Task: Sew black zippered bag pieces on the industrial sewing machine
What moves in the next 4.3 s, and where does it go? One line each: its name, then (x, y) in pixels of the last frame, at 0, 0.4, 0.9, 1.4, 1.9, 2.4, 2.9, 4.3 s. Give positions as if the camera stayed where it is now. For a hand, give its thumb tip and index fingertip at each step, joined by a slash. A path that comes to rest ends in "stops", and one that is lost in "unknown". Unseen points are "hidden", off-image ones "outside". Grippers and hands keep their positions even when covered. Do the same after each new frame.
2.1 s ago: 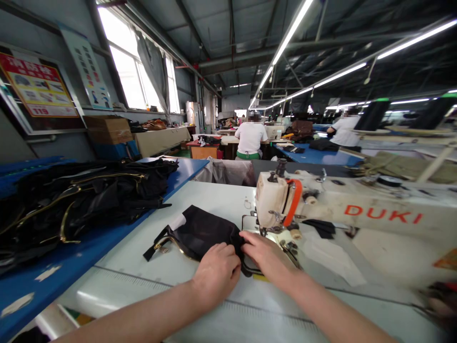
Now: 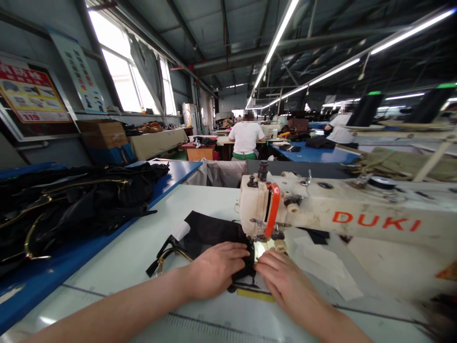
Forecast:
left hand: (236, 270)/(248, 271) (237, 280)/(250, 269) (239, 272)/(251, 267) (240, 282)/(252, 269) (227, 274)/(244, 252) (235, 271)/(246, 264) (238, 271)/(249, 270) (249, 265)/(255, 262)
right hand: (262, 272)/(254, 277) (262, 272)/(254, 278) (256, 263)/(256, 271) (257, 264)/(260, 276) (262, 275)/(256, 282) (268, 278)/(255, 284) (270, 284)/(252, 283) (265, 289)/(248, 279)

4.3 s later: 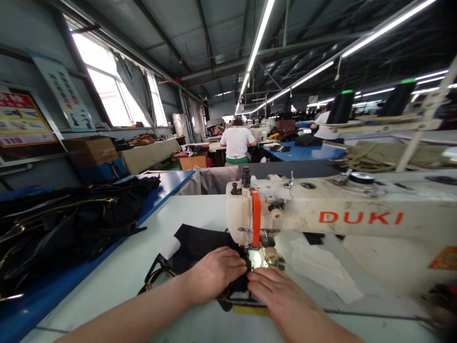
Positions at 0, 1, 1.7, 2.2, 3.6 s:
black zippered bag piece: (200, 256) (198, 258) (197, 257) (196, 259) (178, 293)
left hand: (243, 278)/(250, 273) (237, 274)/(249, 274) (238, 271)/(248, 270) (238, 264)/(249, 263) (164, 310)/(173, 302)
right hand: (263, 303)/(244, 293) (260, 279)/(249, 277) (262, 281)/(250, 280) (264, 280)/(253, 281) (254, 321)/(228, 320)

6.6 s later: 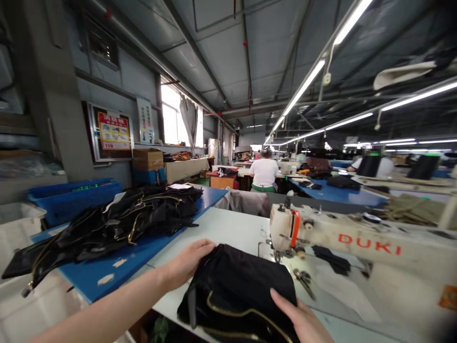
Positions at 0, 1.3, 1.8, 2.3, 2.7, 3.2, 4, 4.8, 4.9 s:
black zippered bag piece: (239, 295) (253, 331) (238, 333) (245, 318) (229, 290) (231, 252) (240, 250) stops
left hand: (216, 245)/(217, 250) (252, 315)/(252, 306) (258, 291)/(255, 286) (256, 292)/(263, 265) (245, 247)/(254, 248) (252, 268)/(252, 268) (261, 275)/(266, 272) (262, 269)/(266, 270) (262, 269)/(266, 270)
right hand: (275, 294)/(267, 287) (274, 287)/(265, 280) (258, 292)/(253, 286) (254, 288)/(250, 278) (248, 263)/(251, 252) (256, 289)/(251, 282) (264, 270)/(265, 274) (356, 289)/(354, 298) (360, 285)/(358, 292)

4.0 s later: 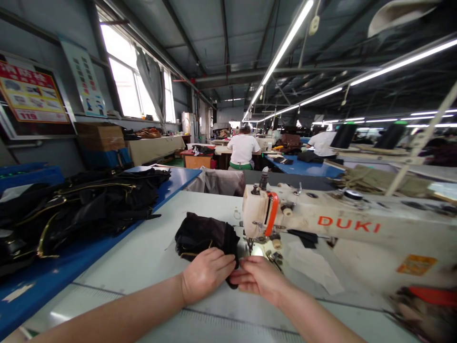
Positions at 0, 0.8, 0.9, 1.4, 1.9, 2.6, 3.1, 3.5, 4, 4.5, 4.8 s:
white fabric strip: hidden (311, 263) (312, 263) (251, 275) (244, 267) stops
left hand: (230, 271)/(236, 265) (232, 261)/(237, 261) (233, 261)/(237, 260) (231, 258)/(236, 259) (230, 254)/(236, 252) (240, 267)/(243, 265) (241, 272)/(244, 268) (241, 274)/(245, 270) (241, 275)/(244, 272) stops
right hand: (235, 261)/(236, 265) (326, 265)/(323, 271) (330, 261)/(326, 266) (266, 284)/(260, 289) (261, 275)/(250, 272) (259, 281)/(250, 281) (258, 279)/(254, 286) (260, 279)/(256, 288) (257, 278)/(251, 283) stops

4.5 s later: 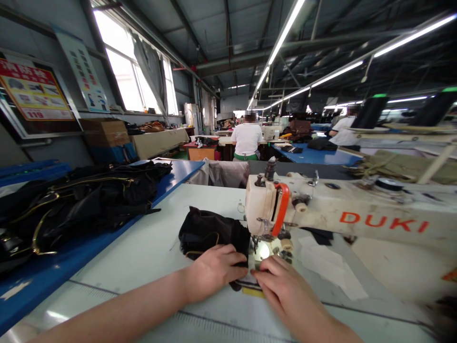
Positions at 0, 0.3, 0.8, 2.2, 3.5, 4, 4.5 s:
black zippered bag piece: (214, 238) (214, 237) (217, 232) (218, 223) (192, 304) outside (151, 314)
white fabric strip: (252, 267) (252, 267) (255, 257) (256, 252) (237, 279) hidden hidden
left hand: (242, 276)/(248, 274) (242, 275)/(248, 275) (247, 265)/(250, 261) (250, 253)/(252, 252) (173, 256)/(183, 233) (103, 323)/(135, 277) (192, 261)/(207, 248)
right hand: (263, 279)/(255, 287) (262, 280)/(255, 289) (265, 270)/(257, 274) (270, 265)/(260, 263) (232, 285)/(230, 278) unknown

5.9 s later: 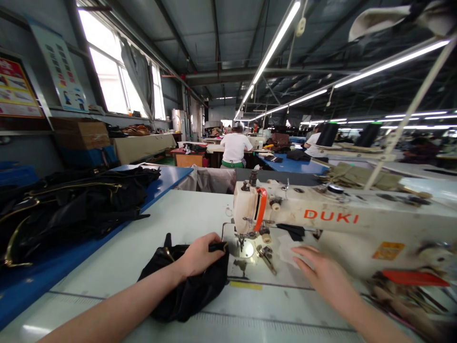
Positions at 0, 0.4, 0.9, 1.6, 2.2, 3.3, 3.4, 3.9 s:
white fabric strip: hidden (294, 253) (297, 251) (304, 240) (301, 256) (240, 266) (234, 265) (235, 265)
right hand: (293, 259)/(289, 254) (313, 271)/(301, 268) (312, 256)/(309, 257) (319, 244)/(314, 248) (316, 264)/(313, 271) (246, 276)/(242, 287) (242, 275)/(236, 283) (248, 276)/(240, 280)

